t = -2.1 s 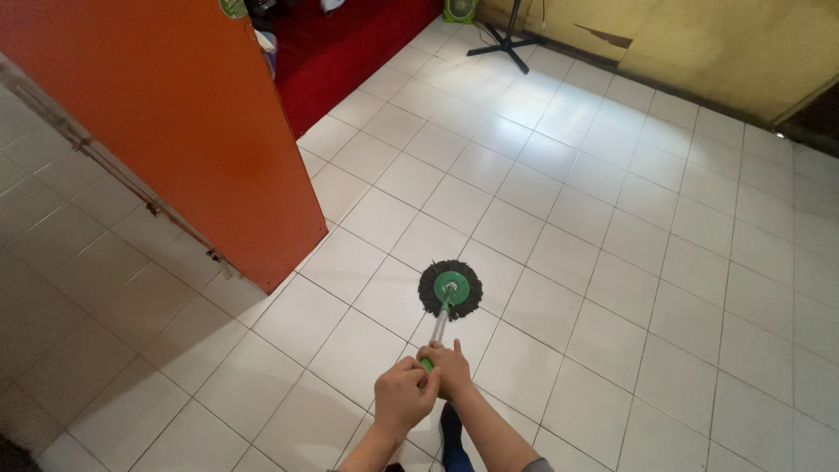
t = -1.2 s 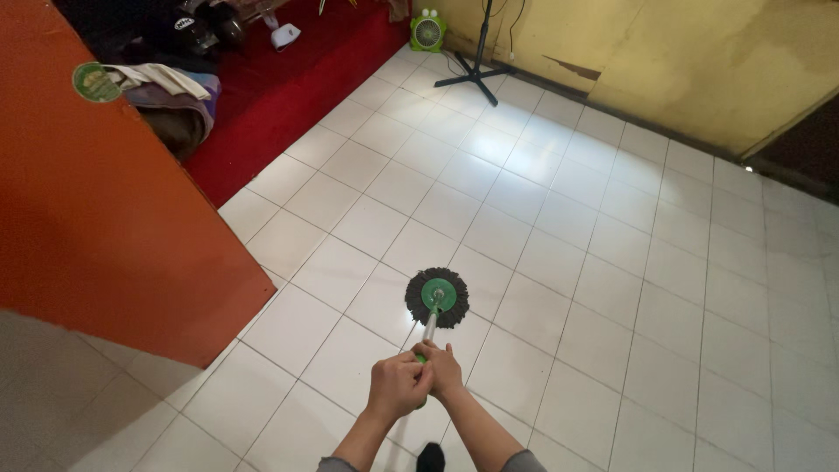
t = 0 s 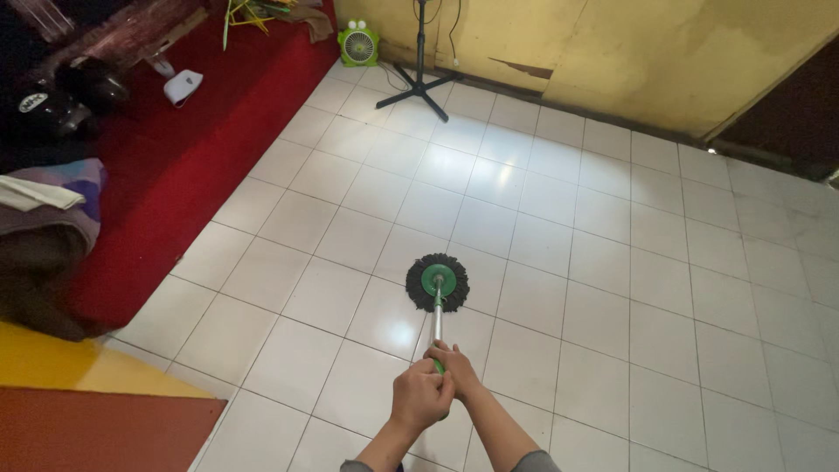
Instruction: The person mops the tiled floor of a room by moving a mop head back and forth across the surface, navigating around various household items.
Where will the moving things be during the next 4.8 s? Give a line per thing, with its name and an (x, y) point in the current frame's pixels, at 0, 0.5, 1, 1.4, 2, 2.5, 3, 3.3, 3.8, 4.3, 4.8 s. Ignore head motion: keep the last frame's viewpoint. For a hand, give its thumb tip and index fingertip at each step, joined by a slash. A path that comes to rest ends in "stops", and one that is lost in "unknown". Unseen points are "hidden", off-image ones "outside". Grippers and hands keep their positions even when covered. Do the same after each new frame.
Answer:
green spin mop with round dark head: (438, 285) (457, 213) (472, 154) (473, 120) (478, 67) (486, 25) outside (496, 2) (491, 52) (488, 98) (501, 82)
left hand: (449, 376)/(440, 391) (477, 284)/(468, 298) (504, 200)/(495, 211) (503, 162)/(494, 173) (489, 104)/(481, 115) (500, 51)/(496, 57) (515, 26)/(509, 34) (509, 28)/(505, 36) (494, 81)/(488, 90) (476, 100)/(470, 112) (490, 108)/(484, 118)
right hand: (428, 372)/(427, 362) (451, 295)/(448, 291) (475, 221)/(472, 221) (476, 189)/(474, 188) (471, 130)/(470, 132) (480, 95)/(478, 95) (496, 50)/(494, 54) (490, 65)/(489, 66) (478, 120)/(473, 120) (459, 144)/(460, 142) (471, 146)/(472, 139)

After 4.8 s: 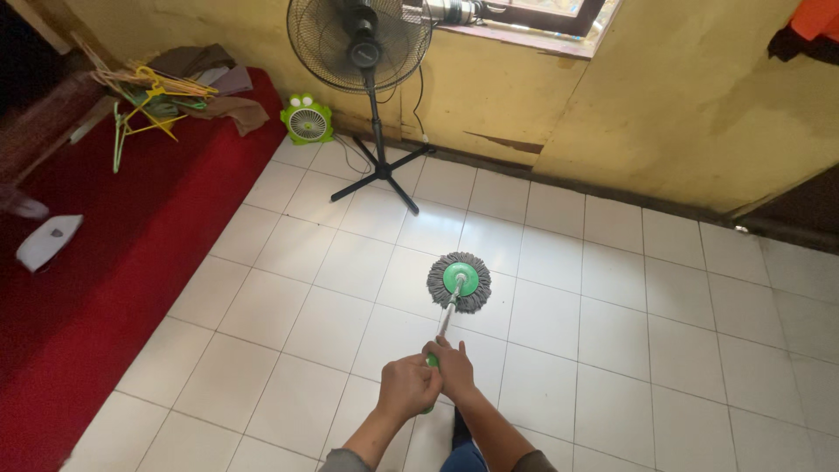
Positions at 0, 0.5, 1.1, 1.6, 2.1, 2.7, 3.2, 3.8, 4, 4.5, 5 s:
green spin mop with round dark head: (459, 285) (494, 186) (509, 158) (508, 274) (501, 419) (531, 311) (544, 175) (554, 204) (559, 264) (585, 459) (593, 399)
left hand: (438, 371)/(430, 382) (508, 269)/(503, 278) (529, 237)/(521, 245) (512, 373)/(503, 382) outside (539, 403)/(529, 412) (568, 250)/(559, 260) (569, 292)/(559, 301) (570, 365)/(559, 370) outside outside
right hand: (424, 370)/(426, 355) (484, 283)/(484, 265) (507, 232)/(499, 239) (488, 373)/(483, 349) outside/(469, 457) (510, 398)/(505, 376) (539, 265)/(529, 256) (545, 308)/(536, 288) (545, 368)/(535, 345) outside outside/(552, 471)

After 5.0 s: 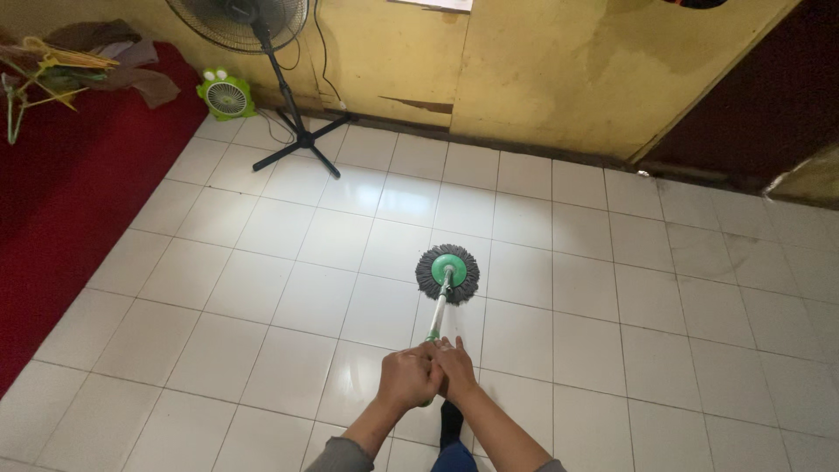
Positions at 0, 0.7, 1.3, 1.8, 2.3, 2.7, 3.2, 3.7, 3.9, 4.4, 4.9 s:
green spin mop with round dark head: (447, 275) (487, 120) (489, 149) (465, 259) (451, 354) (449, 465) outside (415, 422) (396, 377) (353, 234) (347, 248)
left hand: (436, 363)/(431, 370) (509, 181)/(503, 188) (505, 217)/(500, 222) (474, 364)/(466, 371) outside outside outside outside outside (385, 322)/(383, 324) (387, 348)/(386, 341)
right hand: (423, 366)/(424, 347) (494, 195)/(485, 195) (488, 240)/(483, 234) (459, 364)/(451, 346) (462, 455)/(450, 434) outside outside outside (433, 469)/(420, 455) (380, 321)/(372, 305) (385, 346)/(377, 330)

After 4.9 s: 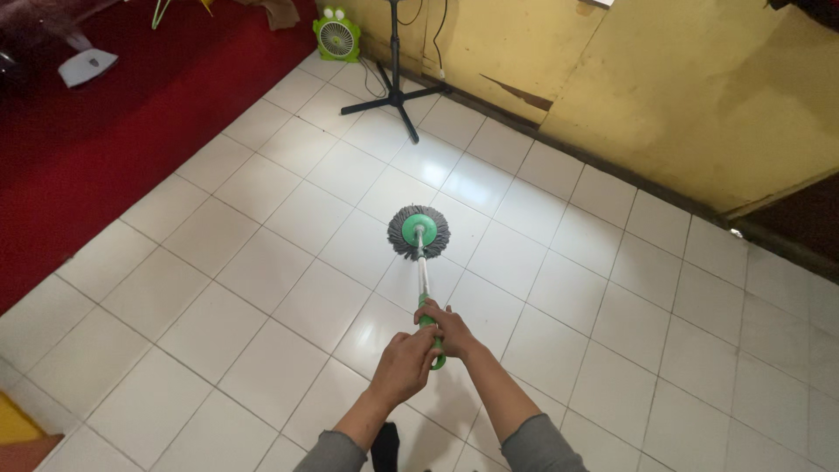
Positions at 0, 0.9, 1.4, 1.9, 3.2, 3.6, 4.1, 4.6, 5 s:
green spin mop with round dark head: (419, 235) (372, 413) (346, 294) (325, 191) (277, 427) outside outside outside outside
left hand: (438, 349)/(438, 341) outside (409, 415)/(403, 407) (357, 277)/(352, 272) outside outside outside outside outside
right hand: (425, 341)/(421, 323) outside (384, 386)/(384, 376) (347, 266)/(347, 266) outside outside outside outside outside

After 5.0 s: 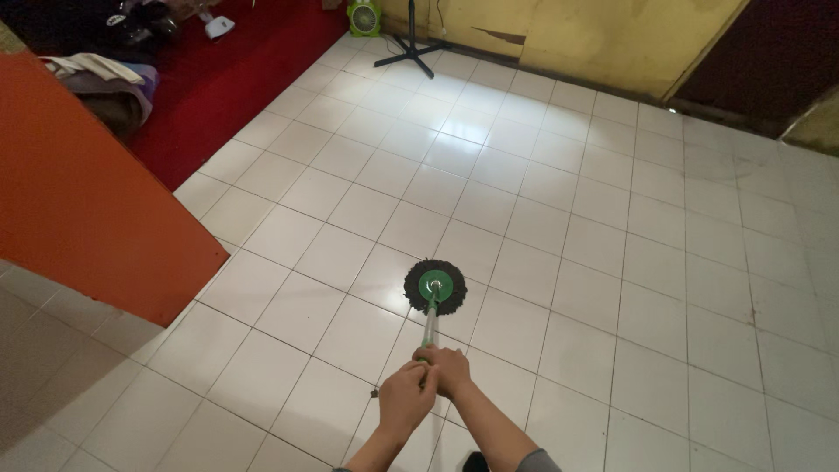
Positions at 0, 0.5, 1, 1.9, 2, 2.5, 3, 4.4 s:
green spin mop with round dark head: (435, 288) (445, 271) (476, 206) (506, 129) (508, 119) (530, 87) (562, 64) (572, 146)
left hand: (434, 370)/(429, 379) (438, 358)/(428, 370) (476, 266)/(467, 277) (496, 166)/(490, 175) (499, 156)/(493, 165) (523, 130)/(517, 136) (564, 100)/(565, 102) (583, 199)/(578, 201)
right hand: (419, 373)/(417, 364) (419, 359)/(418, 351) (454, 279)/(452, 273) (479, 186)/(478, 183) (481, 180)/(480, 178) (505, 148)/(503, 146) (554, 121)/(546, 121) (560, 212)/(557, 209)

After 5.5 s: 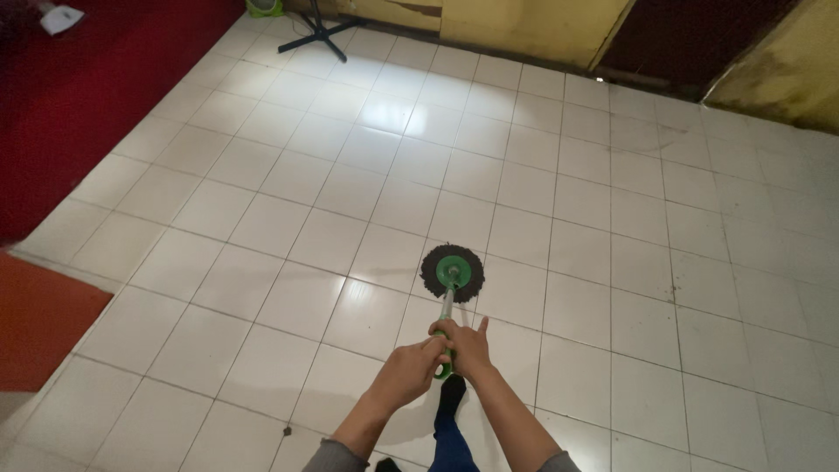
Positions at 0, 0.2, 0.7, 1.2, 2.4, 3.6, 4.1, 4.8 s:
green spin mop with round dark head: (452, 275) (446, 280) (462, 245) (494, 166) (507, 46) outside (526, 24) (539, 97)
left hand: (445, 358)/(442, 351) (444, 382)/(444, 369) (469, 343)/(468, 331) (524, 229)/(517, 229) (527, 80)/(525, 82) (550, 17)/(544, 20) (546, 59)/(544, 61) (566, 145)/(559, 147)
right hand: (440, 350)/(433, 333) (433, 367)/(431, 349) (450, 326)/(452, 321) (494, 237)/(493, 235) (507, 104)/(506, 108) (525, 51)/(524, 52) (525, 80)/(523, 85) (541, 158)/(536, 161)

